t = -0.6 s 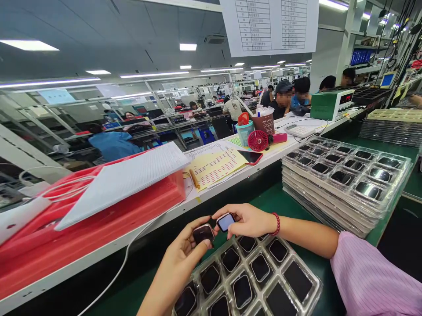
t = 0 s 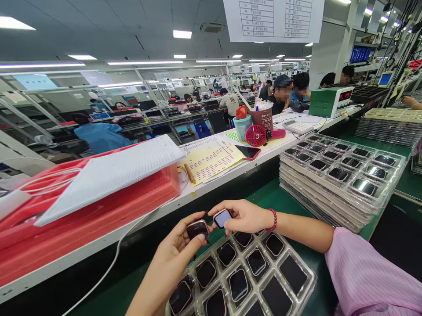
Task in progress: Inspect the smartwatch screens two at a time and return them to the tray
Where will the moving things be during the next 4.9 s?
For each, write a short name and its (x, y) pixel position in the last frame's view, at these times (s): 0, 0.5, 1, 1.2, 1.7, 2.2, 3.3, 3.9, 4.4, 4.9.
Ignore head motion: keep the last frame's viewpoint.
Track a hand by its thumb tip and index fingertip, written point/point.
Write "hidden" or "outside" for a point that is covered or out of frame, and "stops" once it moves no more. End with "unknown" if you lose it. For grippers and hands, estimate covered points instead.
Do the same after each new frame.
left hand: (210, 229)/(206, 213) (206, 229)/(202, 214) (207, 228)/(204, 213) (208, 230)/(205, 214) (212, 235)/(208, 215) (208, 237)/(207, 213) (209, 234)/(206, 213) (212, 236)/(208, 215) (209, 229)/(209, 220) (199, 223)/(210, 217)
right hand: (225, 227)/(207, 217) (225, 228)/(207, 219) (226, 228)/(208, 218) (228, 225)/(210, 214) (231, 223)/(213, 208) (229, 221)/(214, 206) (227, 223)/(213, 209) (228, 225)/(213, 211) (225, 223)/(212, 214) (219, 221)/(220, 220)

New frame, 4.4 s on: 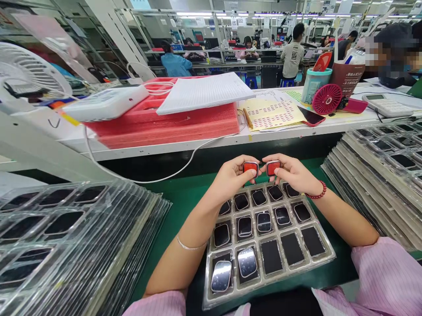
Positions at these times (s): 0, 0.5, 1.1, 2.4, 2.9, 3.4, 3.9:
left hand: (262, 170)/(259, 164) (256, 161)/(260, 162) (259, 174)/(260, 159) (262, 174)/(259, 164) (260, 177)/(259, 160) stops
right hand: (272, 173)/(262, 160) (272, 168)/(269, 168) (272, 174)/(266, 162) (274, 173)/(264, 158) (273, 174)/(265, 164) (273, 174)/(264, 160) (275, 173)/(263, 158)

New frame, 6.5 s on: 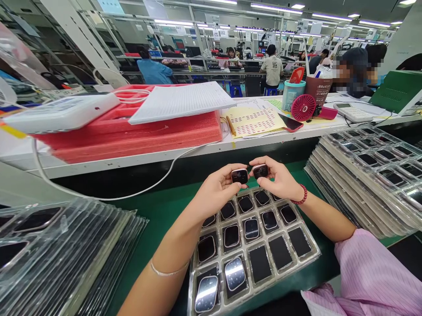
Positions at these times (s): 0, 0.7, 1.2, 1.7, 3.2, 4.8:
square smartwatch: (239, 176) (238, 176) (236, 177) (236, 172) outside (237, 177)
square smartwatch: (260, 171) (259, 171) (260, 172) (260, 170) (252, 182) (260, 171)
left hand: (246, 185)/(248, 169) (245, 183)/(248, 172) (245, 183)/(248, 171) (235, 185)/(243, 164) unknown
right hand: (258, 180)/(250, 166) (256, 179)/(249, 168) (256, 178)/(250, 168) (258, 181)/(249, 166) (256, 174)/(243, 170) (254, 172)/(249, 166)

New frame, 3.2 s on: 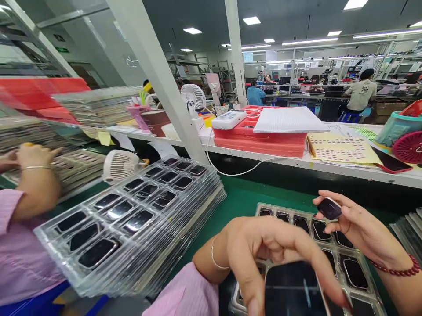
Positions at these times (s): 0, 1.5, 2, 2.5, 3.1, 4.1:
square smartwatch: (295, 291) (314, 197) hidden hidden (314, 197) (321, 202)
square smartwatch: (329, 209) (339, 202) (358, 203) (386, 206) (344, 201) (343, 207)
left hand: outside/(336, 284) (324, 197)/(321, 192) unknown

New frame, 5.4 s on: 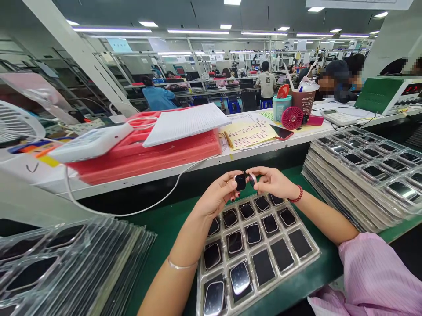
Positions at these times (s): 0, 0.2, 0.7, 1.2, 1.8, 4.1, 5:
square smartwatch: (240, 182) (238, 179) (251, 216) (267, 265) (280, 245) (300, 193) (265, 259)
square smartwatch: (253, 179) (254, 175) (272, 205) (287, 255) hidden (286, 250) (286, 250)
clear plastic tray of smartwatches: (254, 239) (254, 239) (254, 239) (254, 239) (254, 239) (251, 233) (245, 240)
left hand: (241, 181)/(242, 174) (241, 183)/(241, 173) (260, 222)/(258, 210) (260, 260)/(260, 245) (277, 255)/(276, 236) (218, 270)/(227, 240) (210, 272)/(222, 236)
right hand: (252, 188)/(245, 173) (255, 183)/(247, 169) (273, 216)/(264, 203) (290, 252)/(281, 247) (285, 254)/(267, 227) (301, 207)/(293, 182) (278, 265)/(271, 264)

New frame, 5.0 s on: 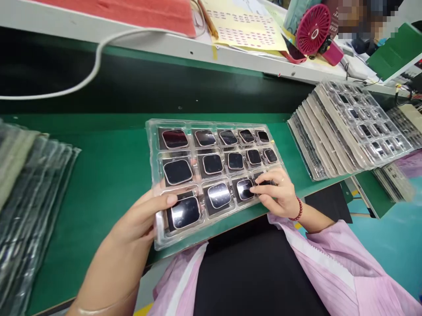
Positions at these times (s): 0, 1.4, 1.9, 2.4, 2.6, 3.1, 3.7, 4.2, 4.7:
square smartwatch: hidden (172, 169) (172, 169) (172, 169) (172, 169) (165, 161) (210, 18) (220, 41) (224, 49)
square smartwatch: hidden (209, 167) (209, 167) (209, 167) (209, 167) (195, 157) (275, 1) (253, 48) (256, 54)

